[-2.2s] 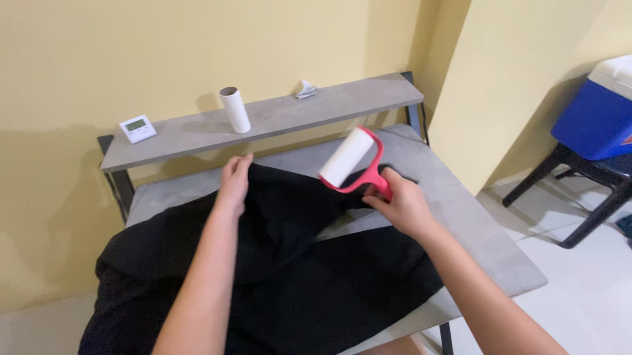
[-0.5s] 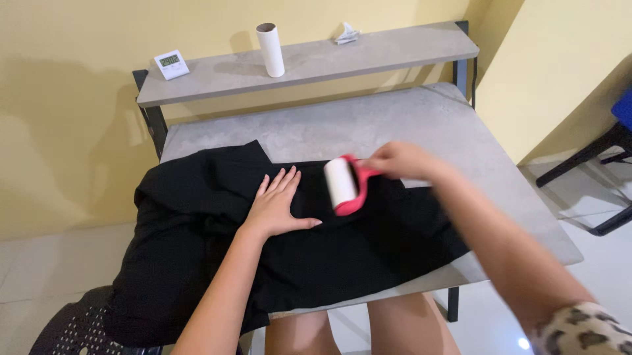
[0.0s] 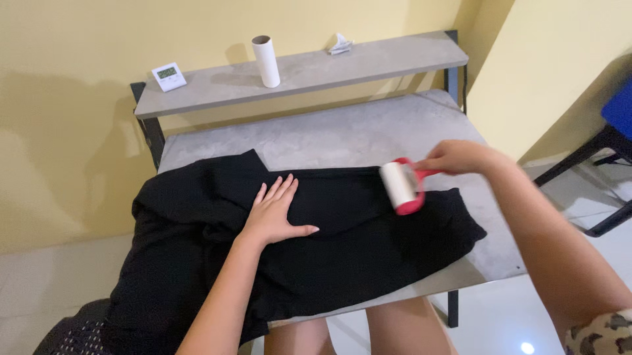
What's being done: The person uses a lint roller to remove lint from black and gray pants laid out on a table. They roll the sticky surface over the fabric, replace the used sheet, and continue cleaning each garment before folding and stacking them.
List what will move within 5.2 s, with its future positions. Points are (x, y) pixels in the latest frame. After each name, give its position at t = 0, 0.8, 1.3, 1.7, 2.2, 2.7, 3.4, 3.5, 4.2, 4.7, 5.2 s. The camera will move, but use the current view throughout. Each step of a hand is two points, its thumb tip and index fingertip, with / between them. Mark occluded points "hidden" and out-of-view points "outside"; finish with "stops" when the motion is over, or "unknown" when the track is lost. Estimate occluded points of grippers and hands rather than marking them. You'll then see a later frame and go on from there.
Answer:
red lint roller: (409, 183) (448, 144) (442, 143) (453, 149) stops
black pants: (276, 242) (276, 242) (278, 239) (278, 238) (270, 234) (260, 241) (250, 229) (250, 228) (246, 220) (310, 181) (324, 81)
left hand: (315, 236)/(294, 181) (284, 219)/(269, 189) (133, 242)/(118, 253) (141, 242)/(160, 257) (81, 228)/(72, 227) outside outside outside (15, 32)/(17, 13) (114, 89)/(113, 51) outside
right hand: (417, 168)/(440, 178) (454, 159)/(466, 158) (412, 155)/(438, 145) (399, 162)/(405, 160) (291, 224)/(291, 220) (221, 227)/(247, 206) (216, 164)/(208, 151) (225, 166)/(213, 155) (265, 153)/(252, 160) (339, 64)/(326, 48) outside

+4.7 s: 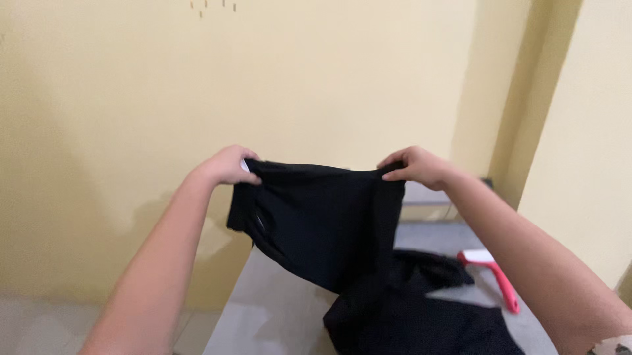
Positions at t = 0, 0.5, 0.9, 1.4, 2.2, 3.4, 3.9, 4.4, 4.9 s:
black pants: (360, 256) (375, 187) (338, 216) (415, 195) (385, 230) (357, 232) (355, 234) (361, 260) (353, 264)
left hand: (256, 183)/(261, 164) (258, 57)/(251, 45) (257, 63)/(242, 51) (252, 104)/(256, 121) (329, 164)/(335, 135) (329, 163)/(320, 167) (325, 162)/(317, 173) (340, 200)/(335, 199) (359, 239)/(350, 235)
right hand: (385, 179)/(378, 170) (399, 105)/(399, 111) (385, 194)/(383, 190) (482, 129)/(484, 137) (443, 116)/(428, 117) (400, 193)/(406, 209) (391, 210)/(405, 223) (394, 209)/(394, 207) (413, 239)/(419, 237)

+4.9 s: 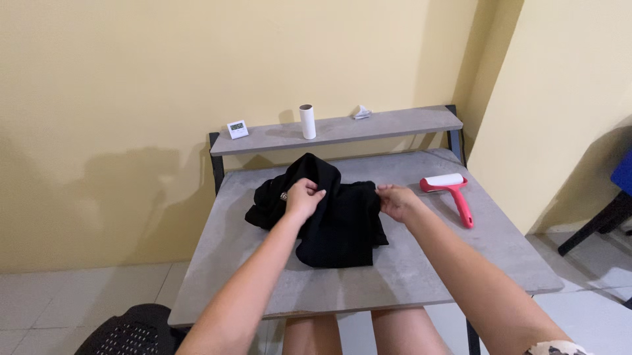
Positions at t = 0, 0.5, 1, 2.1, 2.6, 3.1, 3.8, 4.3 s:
black pants: (321, 215) (324, 219) (335, 182) (329, 138) (334, 125) (336, 118) (335, 165) (338, 194)
left hand: (325, 191)/(317, 188) (347, 200)/(343, 195) (316, 117)/(312, 125) (286, 34)/(290, 42) (278, 28)/(255, 26) (284, 38)/outside (278, 57)/(269, 64) (288, 142)/(284, 135)
right hand: (378, 188)/(383, 185) (381, 215)/(381, 218) (382, 140)/(379, 140) (393, 39)/(380, 51) (398, 22)/(421, 2) (393, 24)/outside (385, 50)/(379, 60) (378, 131)/(377, 126)

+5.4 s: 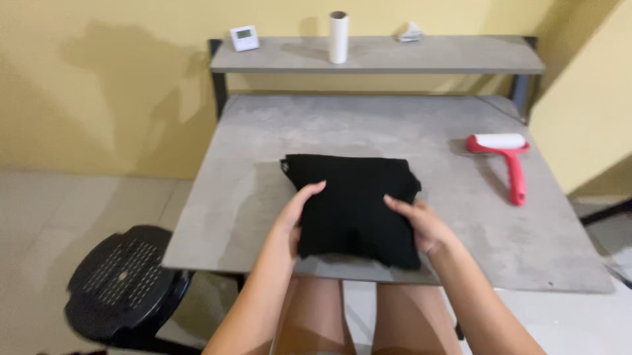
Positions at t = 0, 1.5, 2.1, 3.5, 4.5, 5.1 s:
black pants: (354, 207) (127, 254) (139, 276) stops
gray pants: hidden outside outside (159, 327) outside (305, 180)
left hand: (320, 184)/(334, 190) (176, 271)/(164, 251) outside (246, 266)/(216, 242) unknown
right hand: (388, 197)/(381, 197) (217, 280)/(217, 277) (158, 351)/(156, 340) (244, 216)/(233, 223) outside (441, 108)/(440, 106)

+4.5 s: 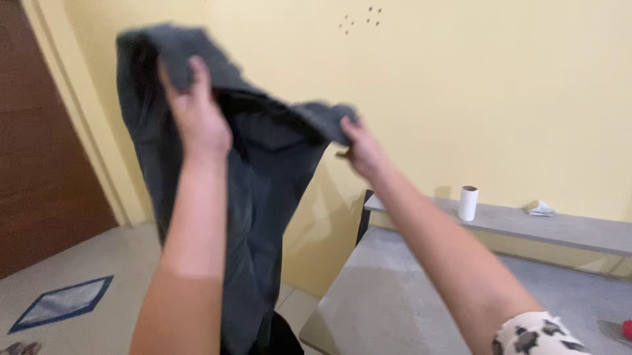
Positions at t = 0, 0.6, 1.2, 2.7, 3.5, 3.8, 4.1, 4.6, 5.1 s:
red lint roller: (626, 330) (626, 330) (626, 330) (574, 353) (465, 349) outside outside outside outside
gray pants: (232, 168) (410, 288) (432, 319) (437, 306) stops
left hand: (193, 67)/(171, 50) outside outside (425, 334)/(413, 289) (432, 342)/(429, 309) (430, 343)/(425, 309) (428, 341)/(424, 309) (443, 339)/(445, 314) (442, 335)/(444, 312)
right hand: (343, 117)/(342, 110) (560, 266)/(558, 265) (618, 290)/outside (600, 351)/outside (483, 341)/(501, 350) outside outside outside outside

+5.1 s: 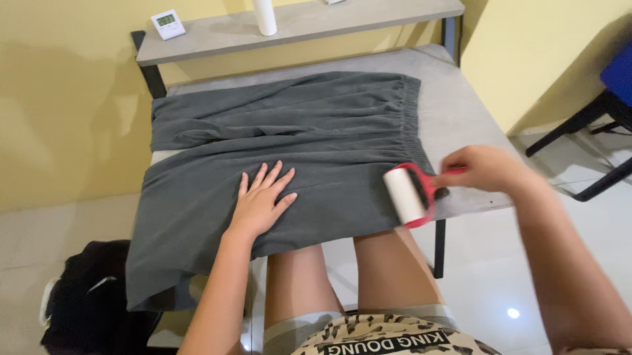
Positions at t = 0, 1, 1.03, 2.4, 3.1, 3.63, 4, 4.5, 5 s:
red lint roller: (417, 191) (350, 134) (356, 133) (427, 86) (412, 83) (458, 68) (541, 45) (376, 82) (347, 62)
gray pants: (278, 170) (278, 170) (278, 170) (278, 170) (290, 163) (315, 170) (365, 161) (346, 162) (328, 156)
left hand: (295, 196)/(292, 172) (293, 158)/(277, 128) (293, 158)/(277, 128) (293, 134)/(273, 98) (260, 148)/(246, 122) (319, 152)/(304, 122) (390, 136)/(369, 116) (200, 153)/(199, 131) (150, 91)/(151, 91)
right hand: (434, 185)/(442, 178) (361, 122)/(374, 126) (370, 121)/(384, 125) (442, 71)/(455, 80) (394, 121)/(425, 109) (458, 110)/(478, 94) (523, 88)/(554, 68) (393, 91)/(395, 79) (359, 78)/(362, 70)

